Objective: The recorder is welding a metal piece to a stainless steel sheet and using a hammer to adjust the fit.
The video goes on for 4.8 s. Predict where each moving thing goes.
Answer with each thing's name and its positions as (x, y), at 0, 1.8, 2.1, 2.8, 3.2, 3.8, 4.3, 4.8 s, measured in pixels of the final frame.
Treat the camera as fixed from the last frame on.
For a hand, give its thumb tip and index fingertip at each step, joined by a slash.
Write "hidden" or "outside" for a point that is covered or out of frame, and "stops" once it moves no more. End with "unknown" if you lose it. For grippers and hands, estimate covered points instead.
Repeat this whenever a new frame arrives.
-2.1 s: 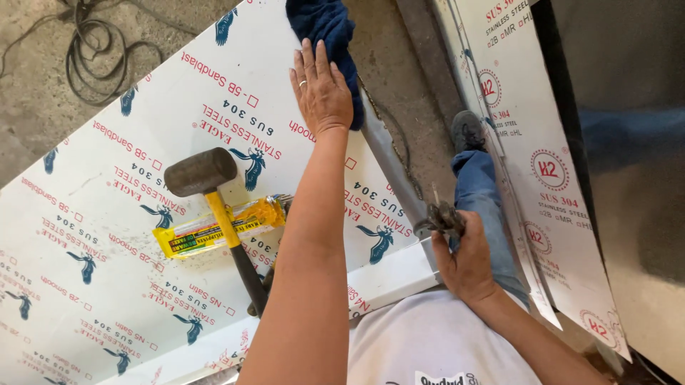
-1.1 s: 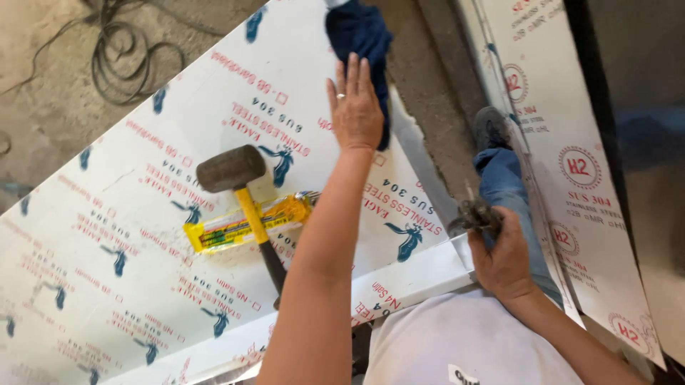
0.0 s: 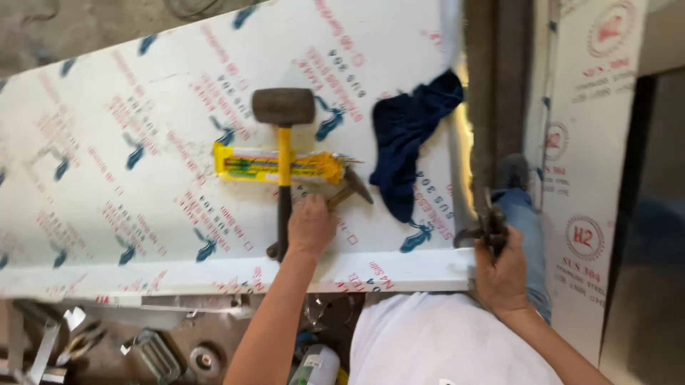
small steel-headed hammer: hidden (427, 26) (442, 28) (467, 43) (479, 50) (442, 88) (447, 54) (448, 66)
black welding electrode holder: (490, 229) (485, 236) (484, 236) (484, 234) (484, 237) (479, 240) stops
left hand: (335, 211)/(324, 202) (442, 30)/(446, 27) (455, 25)/(457, 22) unknown
right hand: (481, 237)/(498, 225) (481, 246)/(500, 232) (478, 245)/(498, 231) (478, 245)/(498, 232) (480, 244)/(498, 231) (476, 245)/(494, 233) (474, 251)/(492, 238) (478, 252)/(496, 238)

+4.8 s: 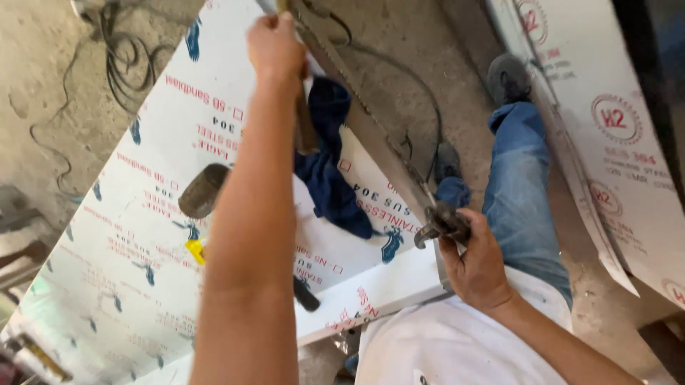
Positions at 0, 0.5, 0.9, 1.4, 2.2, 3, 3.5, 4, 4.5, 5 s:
dark blue cloth: (325, 160) (325, 160) (325, 160) (325, 160) (325, 160) (223, 93) (311, 174) (310, 170) (309, 166) (330, 158)
small steel-headed hammer: (295, 75) (216, 70) (227, 81) (229, 75) (228, 113) (216, 139) stops
black welding electrode holder: (445, 225) (445, 217) (445, 216) (447, 216) (439, 220) (463, 139) (531, 123) (536, 129) (543, 153) (522, 170)
left hand: (287, 10)/(289, 16) (256, 38)/(263, 17) (261, 46)/(269, 14) (269, 43)/(274, 24) (238, 117)/(223, 105) (286, 59)/(280, 36) (361, 174)/(360, 161) unknown
right hand: (445, 234)/(458, 211) (444, 230)/(456, 207) (444, 231)/(457, 208) (443, 229)/(457, 206) (438, 229)/(450, 204) (457, 160)/(457, 151) (508, 144)/(507, 152) (512, 149)/(512, 157) (513, 161)/(509, 173) (502, 183)/(501, 193)

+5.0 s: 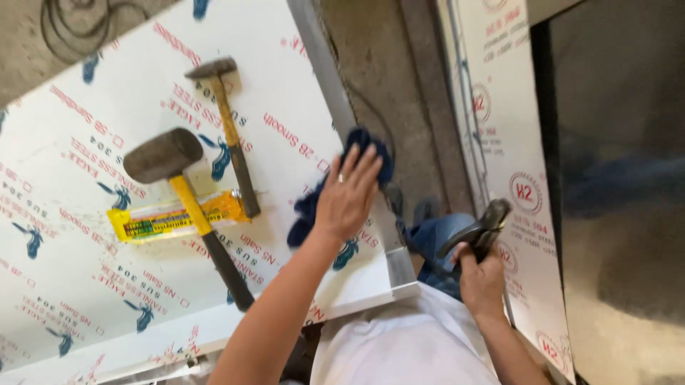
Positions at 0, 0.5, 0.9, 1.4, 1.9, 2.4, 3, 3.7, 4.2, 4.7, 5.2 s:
dark blue cloth: (334, 182) (329, 202) (310, 227) (320, 148) (343, 163) (369, 179) (323, 165) (337, 204) (346, 230) (345, 212) (355, 213)
black welding electrode holder: (482, 233) (507, 222) (535, 243) (541, 239) (524, 243) (518, 224) (496, 238) (500, 233) (478, 241) (464, 235) (445, 229)
left hand: (371, 180)/(375, 154) (378, 207)/(381, 182) (368, 224)/(377, 212) (351, 102)/(342, 107) unknown
right hand: (465, 240)/(462, 249) (490, 237)/(490, 243) (520, 257)/(522, 256) (523, 256)/(520, 263) (509, 256)/(507, 256) (503, 246)/(502, 244) (481, 258)/(483, 253) (480, 257)/(485, 254) (465, 262)/(471, 257) (462, 260)/(463, 253) (445, 256)/(448, 248)

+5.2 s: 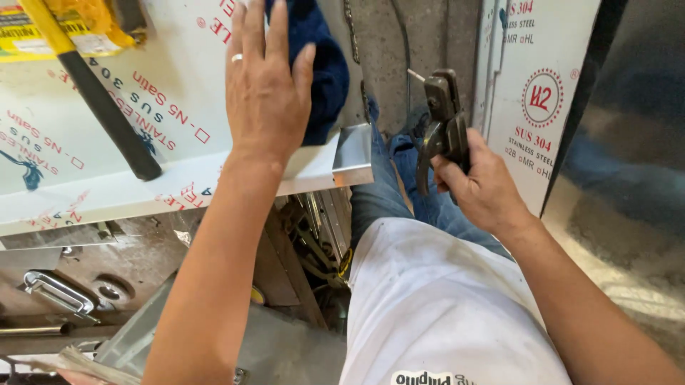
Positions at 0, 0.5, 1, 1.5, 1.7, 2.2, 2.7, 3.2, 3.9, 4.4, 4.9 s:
dark blue cloth: (319, 70) (323, 55) stops
black welding electrode holder: (445, 123) (444, 112) (424, 112) (418, 118) (416, 117) (412, 110) (407, 110) (407, 107) (402, 114) stops
left hand: (309, 49)/(283, 8) (373, 102)/(309, 55) (409, 164)/(326, 66) (401, 153)/(331, 60) (400, 152)/(329, 59) (397, 145)/(327, 57) (396, 144)/(325, 58) (395, 141)/(326, 58) (392, 138)/(322, 56) (389, 141)/(317, 64) (389, 142)/(314, 65)
right hand: (436, 161)/(442, 151) (431, 150)/(439, 148) (417, 150)/(425, 150) (410, 150)/(420, 151) (409, 150)/(420, 150) (410, 145)/(422, 140) (410, 144)/(418, 137) (409, 142)/(417, 137) (405, 144)/(417, 133) stops

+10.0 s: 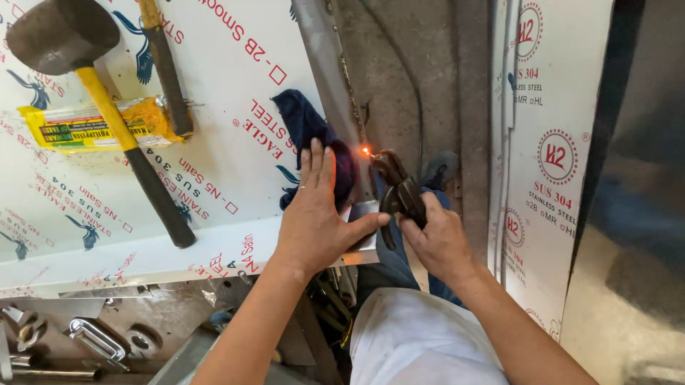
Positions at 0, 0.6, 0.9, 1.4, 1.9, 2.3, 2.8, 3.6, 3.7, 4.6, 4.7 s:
left hand: (387, 222)/(322, 146) (387, 223)/(319, 145) (387, 222)/(320, 147) (381, 219)/(329, 133) (387, 219)/(320, 142) (390, 213)/(332, 144) (384, 216)/(320, 141) stops

